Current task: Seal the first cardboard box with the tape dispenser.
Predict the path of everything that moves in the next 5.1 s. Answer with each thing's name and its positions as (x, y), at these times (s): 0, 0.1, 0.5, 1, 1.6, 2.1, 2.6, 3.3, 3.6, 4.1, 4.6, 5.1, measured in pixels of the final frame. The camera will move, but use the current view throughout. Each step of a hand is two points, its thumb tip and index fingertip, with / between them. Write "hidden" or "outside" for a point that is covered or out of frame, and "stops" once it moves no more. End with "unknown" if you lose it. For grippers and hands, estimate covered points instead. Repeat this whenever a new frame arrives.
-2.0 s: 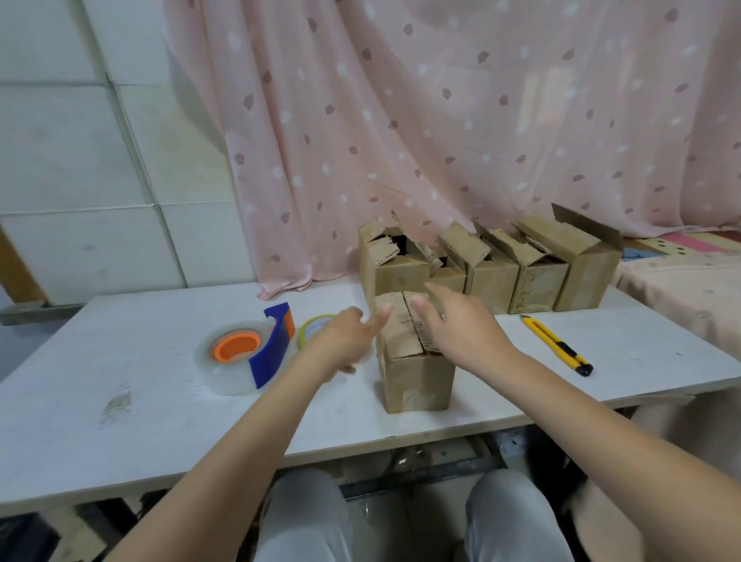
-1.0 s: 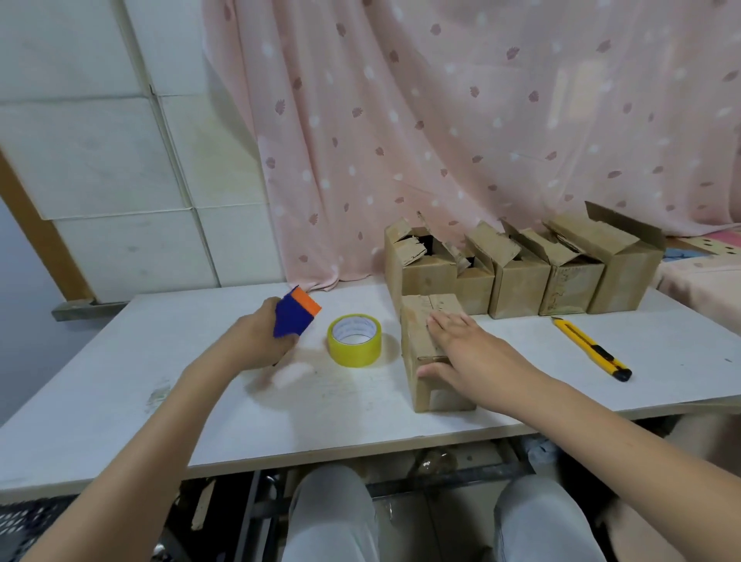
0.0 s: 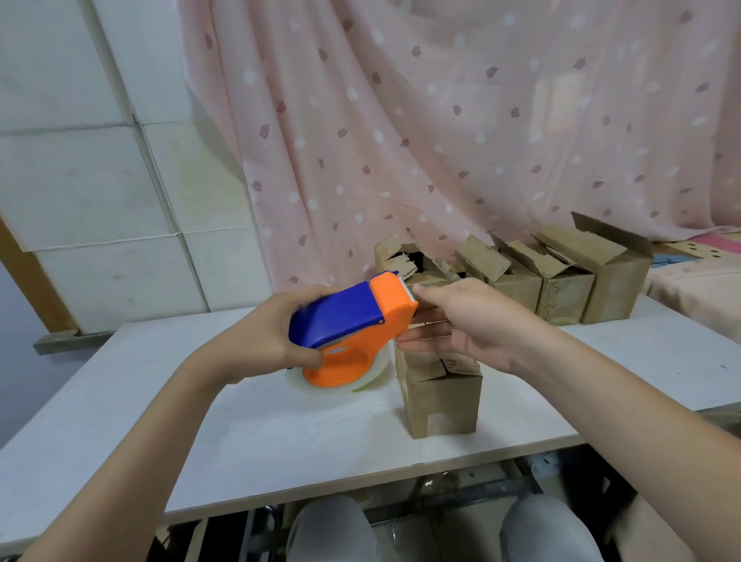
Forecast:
orange and blue tape dispenser: (347, 333) (351, 331) (359, 336) (361, 341) (337, 359) (336, 371) (348, 386) (357, 385) (359, 386) (341, 381) (323, 390) (327, 394)
small closed cardboard box: (439, 385) (439, 385) (439, 385) (439, 385) (439, 385) (439, 385) (439, 385) (440, 369) (436, 367) (438, 369) stops
left hand: (326, 360)/(352, 305) (328, 359)/(355, 302) (330, 360)/(365, 303) (331, 365)/(363, 310) (301, 372)/(344, 326) (300, 377)/(349, 333) (318, 393)/(357, 347) (336, 389)/(367, 344) (341, 388)/(378, 336) (320, 387)/(376, 345) (309, 393)/(359, 351) (321, 393)/(367, 353)
right hand: (412, 291)/(396, 311) (408, 296)/(394, 311) (418, 317)/(411, 325) (426, 323)/(421, 333) (499, 333)/(497, 342) (494, 353)/(493, 361) (481, 367)/(481, 380) (410, 385)/(410, 336) (415, 387)/(406, 334) (423, 389)/(424, 358) (419, 386)/(412, 338) (398, 341)/(430, 320)

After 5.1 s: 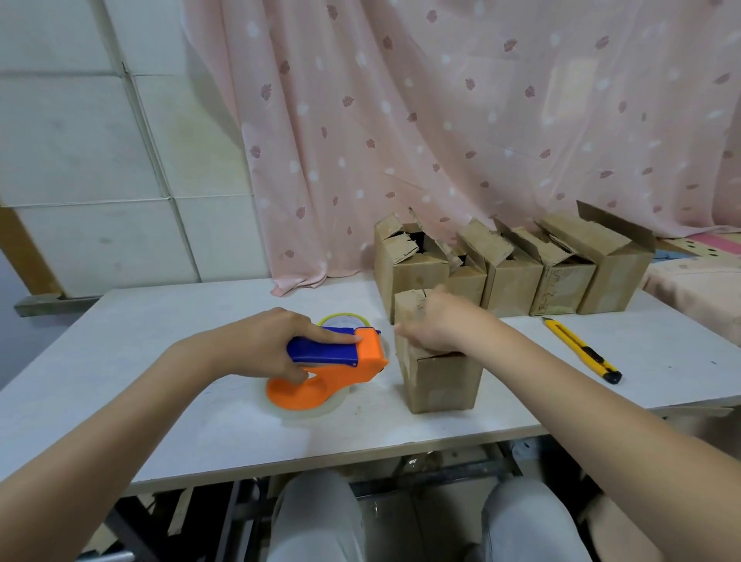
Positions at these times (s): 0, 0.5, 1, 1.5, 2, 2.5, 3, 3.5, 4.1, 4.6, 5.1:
orange and blue tape dispenser: (323, 369) (324, 368) (333, 361) (337, 366) (361, 364) (366, 364) (355, 361) (328, 366) (332, 370) (343, 354) (330, 368)
small closed cardboard box: (438, 355) (437, 355) (436, 350) (438, 353) (446, 360) (446, 359) (444, 361) (443, 358) (450, 364) (443, 355) (442, 355)
left hand: (316, 368)/(364, 330) (317, 368)/(367, 330) (324, 367)/(370, 318) (323, 371)/(377, 332) (347, 367)/(402, 329) (358, 370)/(407, 327) (340, 372)/(393, 332) (316, 372)/(366, 335) (325, 370)/(376, 336) (327, 360)/(382, 318) (314, 374)/(368, 339)
right hand: (397, 320)/(430, 300) (404, 337)/(436, 341) (421, 328)/(448, 330) (448, 330)/(451, 341) (464, 338)/(469, 336) (423, 360)/(430, 359) (428, 379)/(432, 359) (423, 363)/(427, 346) (398, 354)/(445, 310) (423, 334)/(457, 338) (453, 330)/(452, 344)

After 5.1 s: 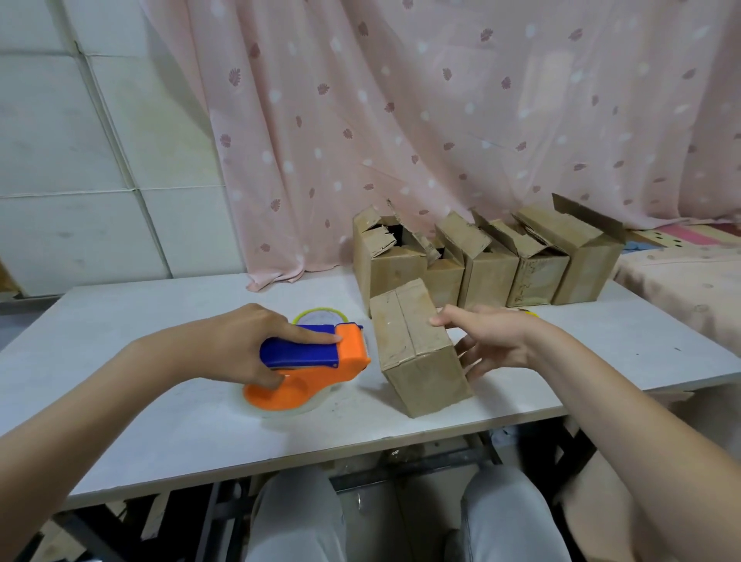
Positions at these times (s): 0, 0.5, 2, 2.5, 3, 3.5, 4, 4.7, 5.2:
orange and blue tape dispenser: (304, 366) (332, 362) (313, 365) (319, 361) (312, 368) (329, 368) (329, 361) (298, 370) (303, 365)
left hand: (289, 372)/(342, 336) (316, 364)/(372, 330) (302, 368)/(355, 332) (299, 370)/(357, 324) (294, 371)/(349, 334) (314, 369)/(375, 334) (312, 366)/(371, 331) (287, 370)/(344, 337) (291, 365)/(344, 333)
right hand: (429, 324)/(430, 338) (445, 323)/(437, 326) (391, 334)/(420, 314) (403, 330)/(435, 325) (440, 327)/(453, 339) (450, 330)/(450, 348) (416, 372)/(408, 326) (385, 348)/(420, 311) (392, 336)/(421, 319)

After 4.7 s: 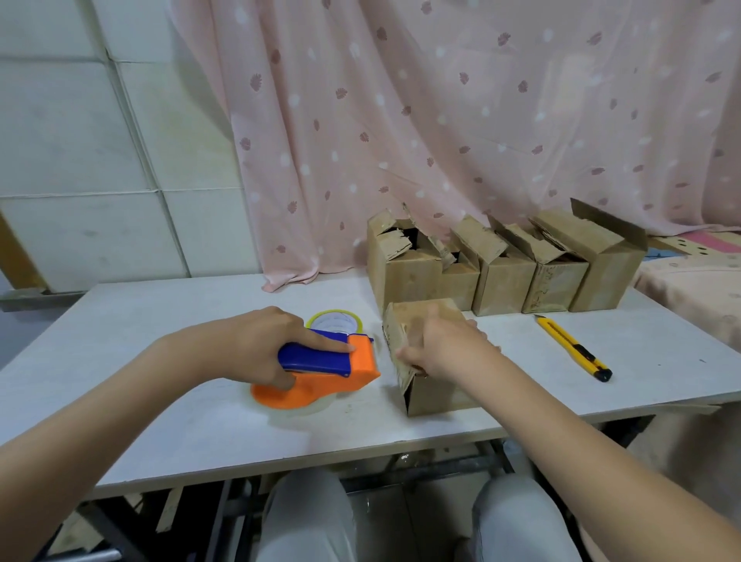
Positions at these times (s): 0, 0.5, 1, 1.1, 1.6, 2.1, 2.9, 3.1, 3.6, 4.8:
orange and blue tape dispenser: (314, 370) (320, 365) (327, 361) (334, 361) (349, 360) (345, 356) (322, 367) (321, 367) (323, 364) (353, 361)
left hand: (303, 369)/(360, 338) (307, 365)/(360, 334) (317, 371)/(365, 326) (322, 370)/(374, 327) (333, 364)/(390, 326) (329, 364)/(381, 323) (314, 366)/(365, 331) (311, 367)/(361, 330) (308, 371)/(360, 325) (335, 367)/(390, 324)
right hand: (399, 351)/(434, 315) (407, 338)/(436, 322) (447, 327)/(451, 331) (455, 327)/(445, 338) (461, 331)/(450, 338) (416, 362)/(426, 333) (399, 340)/(437, 301) (395, 329)/(436, 296) (422, 324)/(445, 325) (414, 371)/(416, 347)

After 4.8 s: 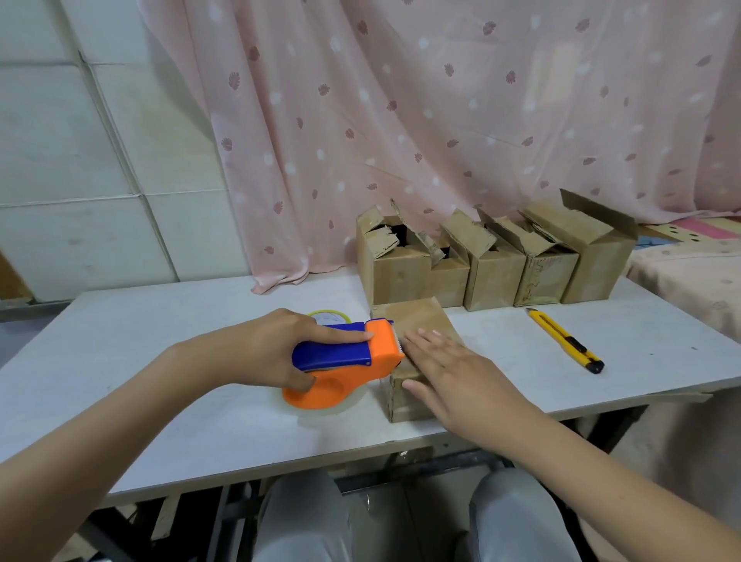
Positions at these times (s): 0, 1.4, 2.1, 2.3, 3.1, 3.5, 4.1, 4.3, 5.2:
orange and blue tape dispenser: (339, 364) (294, 372) (322, 365) (329, 364) (328, 363) (292, 370) (298, 372) (301, 368) (316, 370)
left hand: (321, 370)/(375, 325) (283, 372)/(332, 335) (308, 373)/(360, 327) (319, 372)/(366, 325) (314, 374)/(363, 326) (275, 378)/(326, 333) (288, 374)/(334, 337) (286, 378)/(332, 329) (302, 370)/(355, 331)
right hand: (401, 372)/(405, 347) (379, 338)/(428, 291) (442, 328)/(434, 344) (445, 332)/(436, 350) (393, 368)/(399, 324) (397, 370)/(397, 320) (382, 340)/(413, 320) (386, 332)/(414, 329) (436, 341)/(433, 351)

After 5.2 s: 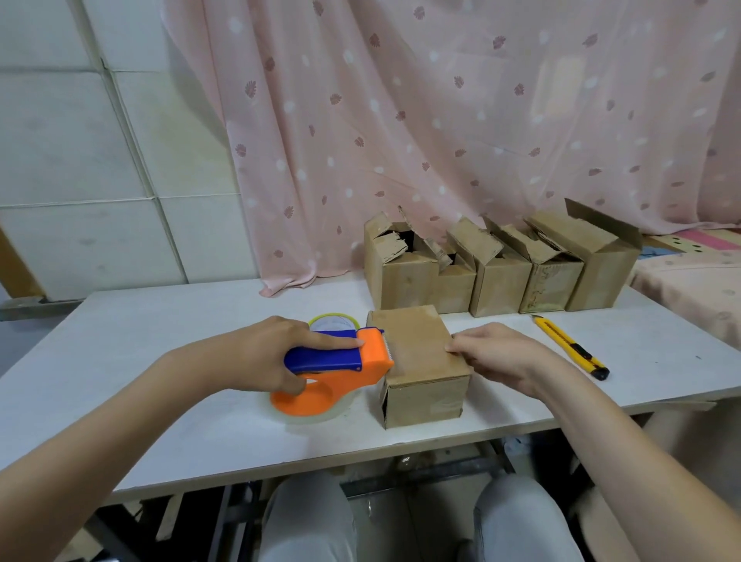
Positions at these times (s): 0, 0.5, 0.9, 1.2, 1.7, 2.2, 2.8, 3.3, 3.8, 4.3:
orange and blue tape dispenser: (328, 371) (326, 370) (295, 375) (296, 376) (298, 375) (309, 368) (329, 371) (337, 367) (299, 372) (309, 374)
left hand: (313, 372)/(366, 333) (309, 372)/(364, 332) (281, 375)/(334, 338) (285, 376)/(334, 340) (285, 376)/(334, 338) (292, 378)/(341, 329) (312, 381)/(367, 333) (322, 377)/(372, 326) (279, 381)/(335, 337) (292, 376)/(348, 339)
right hand: (444, 345)/(441, 355) (384, 393)/(392, 333) (385, 344)/(401, 364) (375, 355)/(408, 328) (377, 350)/(405, 355) (409, 337)/(434, 340) (441, 334)/(435, 360) (389, 383)/(397, 316) (388, 382)/(400, 321) (389, 350)/(416, 315)

